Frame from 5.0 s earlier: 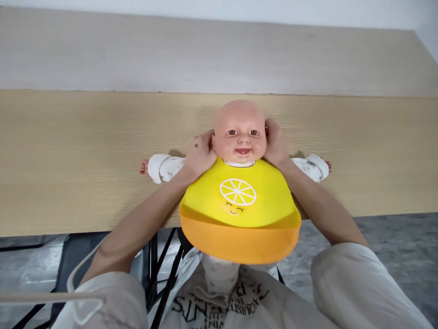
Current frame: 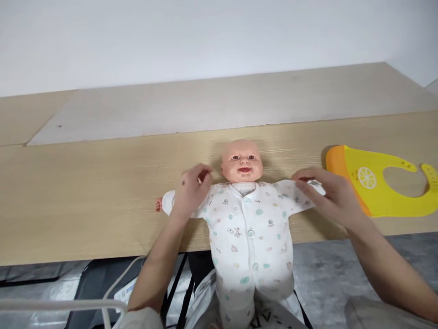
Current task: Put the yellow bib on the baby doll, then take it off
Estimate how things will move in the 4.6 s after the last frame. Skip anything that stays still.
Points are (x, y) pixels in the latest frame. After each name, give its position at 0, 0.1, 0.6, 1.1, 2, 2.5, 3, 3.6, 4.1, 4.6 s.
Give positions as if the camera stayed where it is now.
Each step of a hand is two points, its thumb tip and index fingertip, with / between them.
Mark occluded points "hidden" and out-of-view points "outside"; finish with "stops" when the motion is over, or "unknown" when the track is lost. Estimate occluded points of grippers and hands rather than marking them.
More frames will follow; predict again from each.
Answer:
baby doll in white pajamas: (248, 228) (248, 228) (248, 232) (236, 233) (244, 190) (241, 142) (230, 137) (226, 143) stops
left hand: (207, 176)/(212, 176) (205, 199)/(210, 200) (205, 231)/(204, 215) (224, 220)/(217, 207) (224, 160)/(223, 154) (218, 114)/(220, 114) (215, 114)/(217, 114) (214, 122)/(217, 122) unknown
right hand: (302, 181)/(296, 179) (289, 187)/(285, 182) (261, 185)/(255, 180) unknown

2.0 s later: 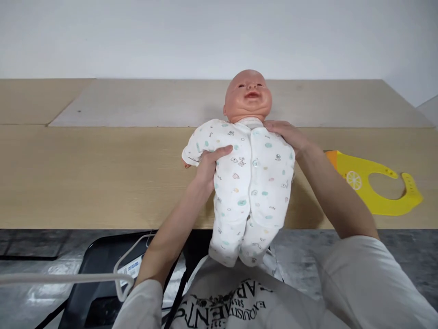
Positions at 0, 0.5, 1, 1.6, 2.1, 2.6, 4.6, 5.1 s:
baby doll in white pajamas: (252, 172) (249, 137) (240, 133) (234, 139) stops
left hand: (236, 150)/(233, 147) (232, 113)/(233, 113) (227, 113)/(229, 113) (225, 120)/(227, 120) unknown
right hand: (262, 129)/(261, 134) (255, 99)/(255, 102) (246, 101)/(245, 106) (241, 111)/(239, 114) (240, 113)/(239, 117) (256, 125)/(257, 128) (281, 210)/(284, 215) (395, 190)/(405, 208)

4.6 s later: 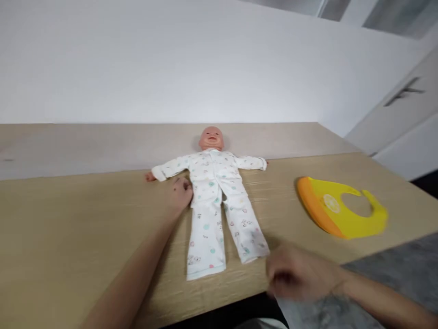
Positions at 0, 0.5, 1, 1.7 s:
yellow bib with orange pocket: (335, 207) (331, 207) (335, 205) (256, 173)
left hand: (188, 186)/(190, 188) (190, 184)/(189, 185) (189, 185)/(191, 188) (201, 142)/(218, 142)
right hand: (280, 260)/(284, 266) (368, 209)/(384, 227) (355, 192)/(359, 196) (260, 70)/(258, 54)

